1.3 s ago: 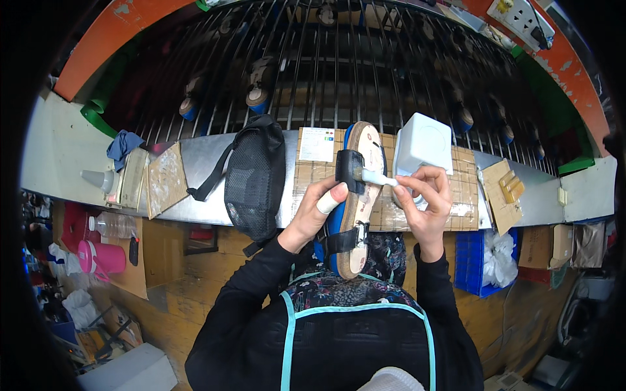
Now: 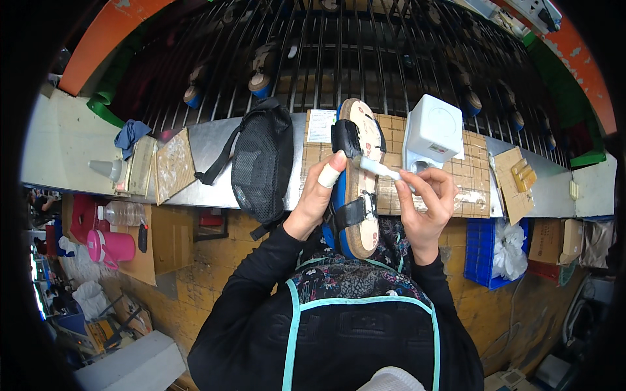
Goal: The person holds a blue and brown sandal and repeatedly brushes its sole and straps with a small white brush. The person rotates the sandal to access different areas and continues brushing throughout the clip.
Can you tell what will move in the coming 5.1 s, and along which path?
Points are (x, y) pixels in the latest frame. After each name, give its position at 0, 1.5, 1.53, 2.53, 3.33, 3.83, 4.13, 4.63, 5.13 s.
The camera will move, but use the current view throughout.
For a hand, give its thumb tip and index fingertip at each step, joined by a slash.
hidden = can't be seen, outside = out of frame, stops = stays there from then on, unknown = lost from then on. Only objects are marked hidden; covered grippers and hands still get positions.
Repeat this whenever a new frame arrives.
blue and brown sandal with black straps: (354, 178) (337, 170) (337, 165) (342, 171) (352, 231) (337, 169) (351, 174) (345, 119) (344, 68)
small white brush: (379, 169) (382, 213) (381, 209) (385, 202) (363, 218) (350, 234) (394, 134) (438, 172) (467, 175)
left hand: (337, 151)/(361, 157) (324, 139)/(337, 140) (325, 139)/(337, 139) (333, 129)/(348, 135) (350, 206)/(382, 232) (307, 136)/(344, 134) (324, 154)/(356, 148) (317, 107)/(362, 119) (326, 77)/(336, 74)
right hand: (397, 184)/(403, 173) (397, 219)/(400, 211) (396, 217)/(399, 209) (396, 209)/(401, 196) (379, 213)/(376, 197) (371, 235)/(372, 224) (411, 155)/(417, 144) (443, 184)/(450, 178) (467, 187)/(472, 183)

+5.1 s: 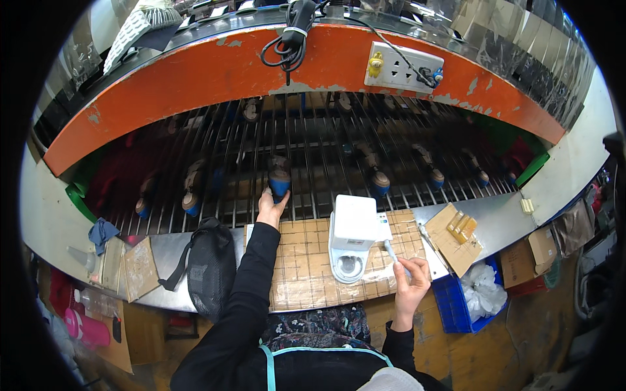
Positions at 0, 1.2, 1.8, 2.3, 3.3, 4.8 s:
blue and brown sandal with black straps: (279, 176) (251, 192) stops
small white brush: (392, 254) (465, 182) (378, 275) (360, 260) (351, 268) (315, 263)
blue and brown sandal with black straps: (377, 174) (401, 186) (283, 304) (210, 306) (303, 285) (284, 294)
left hand: (264, 186)/(273, 182) (274, 201)/(300, 198) (290, 329)/(294, 281) (252, 313)/(185, 268) (303, 266)/(291, 258) (287, 283)/(281, 279)
right hand: (395, 264)/(399, 259) (439, 195)/(447, 194) (385, 285)/(386, 286) (375, 266)/(376, 265) (367, 277)/(373, 271) (338, 269)/(339, 258)

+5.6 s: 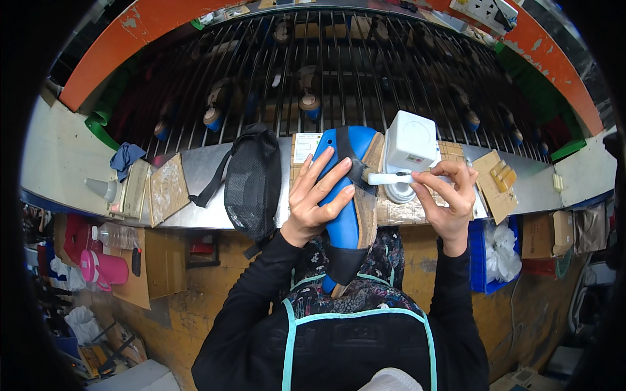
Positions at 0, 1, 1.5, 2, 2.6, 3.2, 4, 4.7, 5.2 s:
small white brush: (388, 178) (368, 189) (365, 178) (368, 193) (364, 214) (365, 204) (375, 194) (377, 176) (381, 178)
blue and brown sandal with black straps: (349, 207) (333, 192) (333, 192) (330, 187) (330, 179) (323, 167) (328, 157) (328, 151) (343, 158)
left hand: (350, 194)/(353, 188) (333, 179)/(329, 175) (330, 179)/(332, 175) (329, 173)/(329, 168) (331, 164)/(319, 153) (326, 154)/(312, 139) (325, 142)/(317, 118) (320, 145)/(316, 117) (335, 150)/(328, 123)
right hand: (412, 186)/(416, 174) (387, 205)/(392, 193) (389, 192)/(394, 181) (386, 203)/(389, 191) (382, 219)/(387, 209) (380, 216)/(381, 206) (385, 204)/(390, 193) (392, 192)/(396, 182) (387, 188)/(390, 176)

